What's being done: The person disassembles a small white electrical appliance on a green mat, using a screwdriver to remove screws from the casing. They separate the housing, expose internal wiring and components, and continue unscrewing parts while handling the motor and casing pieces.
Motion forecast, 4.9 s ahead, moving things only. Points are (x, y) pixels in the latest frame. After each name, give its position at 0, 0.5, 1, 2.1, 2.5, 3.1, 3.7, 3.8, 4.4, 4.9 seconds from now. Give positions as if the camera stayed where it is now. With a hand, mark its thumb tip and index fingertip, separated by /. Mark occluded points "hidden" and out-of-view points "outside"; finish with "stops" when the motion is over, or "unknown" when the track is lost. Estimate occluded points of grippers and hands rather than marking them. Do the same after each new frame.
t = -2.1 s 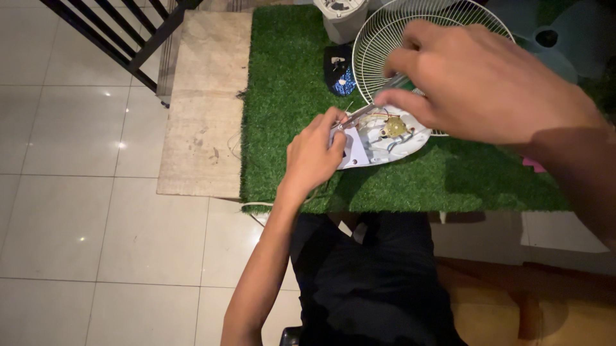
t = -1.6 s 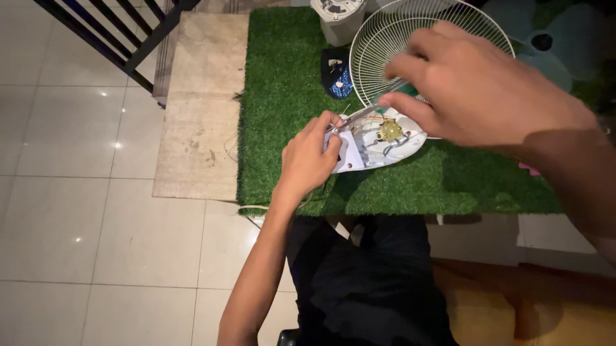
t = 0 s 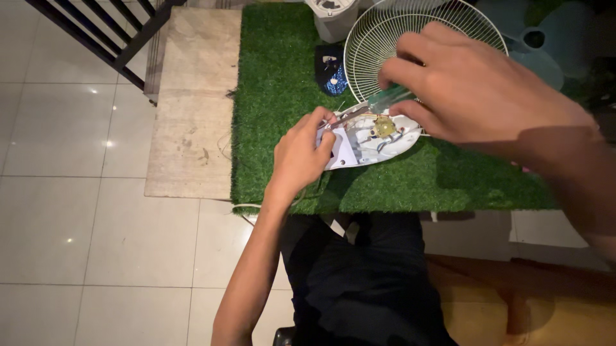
green-handled screwdriver: (378, 102) (379, 103) (379, 103) (405, 107) (405, 105) (435, 99) (435, 125) (427, 136) (399, 158) (391, 159)
white fan housing with exposed wiring: (364, 137) (363, 136) (363, 137) (367, 135) (366, 131) (365, 130) (354, 119) stops
left hand: (329, 132)/(330, 119) (329, 133)/(330, 120) (327, 132)/(329, 119) (334, 133)/(333, 121) (334, 128)/(332, 117) (335, 124)/(322, 119) (317, 111)/(305, 110) (316, 110)/(303, 110) (313, 113)/(304, 110) (315, 116)/(306, 113)
right hand: (395, 117)/(394, 82) (399, 119)/(396, 80) (400, 113)/(395, 80) (432, 124)/(432, 89) (431, 122)/(428, 88) (454, 116)/(456, 86) (435, 138)/(443, 126) (429, 147)/(434, 137) (398, 162)/(402, 152) (433, 112)/(431, 104)

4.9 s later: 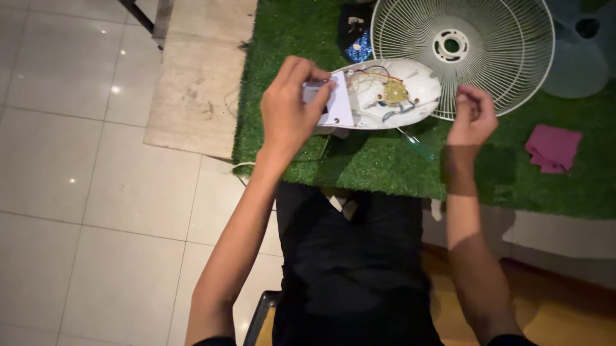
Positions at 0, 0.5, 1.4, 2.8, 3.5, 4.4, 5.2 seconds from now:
green-handled screwdriver: (413, 142) (413, 142) (413, 142) (413, 142) (413, 142) (529, 103) (422, 99)
white fan housing with exposed wiring: (371, 95) (361, 99) (350, 103) (371, 97) (376, 95) (367, 90) (367, 94)
left hand: (330, 83)/(321, 78) (320, 80)/(310, 73) (268, 112)/(264, 102) (357, 128)/(354, 87) (352, 128)/(348, 94) (340, 129)/(343, 111) (343, 132)/(343, 116)
right hand: (459, 97)/(460, 88) (325, 94)/(318, 71) (319, 98)/(309, 77) (408, 95)/(403, 79) (410, 155)/(433, 128) outside/(608, 91) (471, 73)/(486, 63)

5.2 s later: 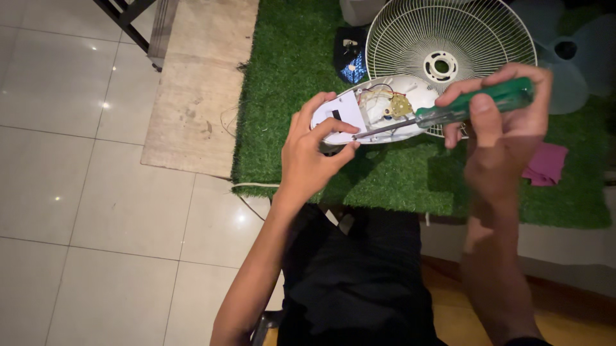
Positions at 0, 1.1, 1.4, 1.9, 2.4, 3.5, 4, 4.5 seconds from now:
green-handled screwdriver: (438, 115) (403, 102) (398, 122) (417, 108) (430, 106) (417, 120) (418, 118) (426, 122)
white fan housing with exposed wiring: (375, 111) (370, 111) (370, 112) (376, 113) (376, 112) (380, 112) (388, 117) (386, 117)
left hand: (353, 146)/(353, 131) (353, 146)/(351, 129) (352, 144)/(351, 129) (356, 143)/(355, 130) (354, 144)/(353, 131) (358, 144)/(356, 129) (367, 148)/(366, 133) (363, 146)/(363, 133)
right hand: (478, 92)/(490, 83) (410, 86)/(423, 82) (428, 79)/(414, 88) (440, 70)/(421, 68) (457, 104)/(456, 81) (426, 125)/(460, 95) (448, 113)/(434, 76) (442, 127)/(457, 103)

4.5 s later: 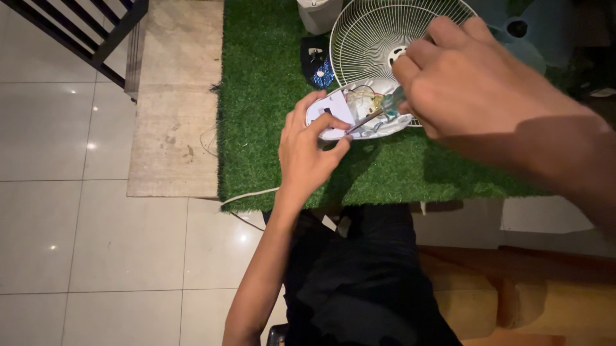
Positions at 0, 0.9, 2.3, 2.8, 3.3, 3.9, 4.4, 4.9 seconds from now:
right hand: (411, 109)/(422, 85) (396, 115)/(412, 79) (422, 102)/(413, 82) (427, 114)/(416, 95) (410, 125)/(427, 99) (419, 111)/(409, 82) (425, 115)/(409, 85) (422, 116)/(410, 85)

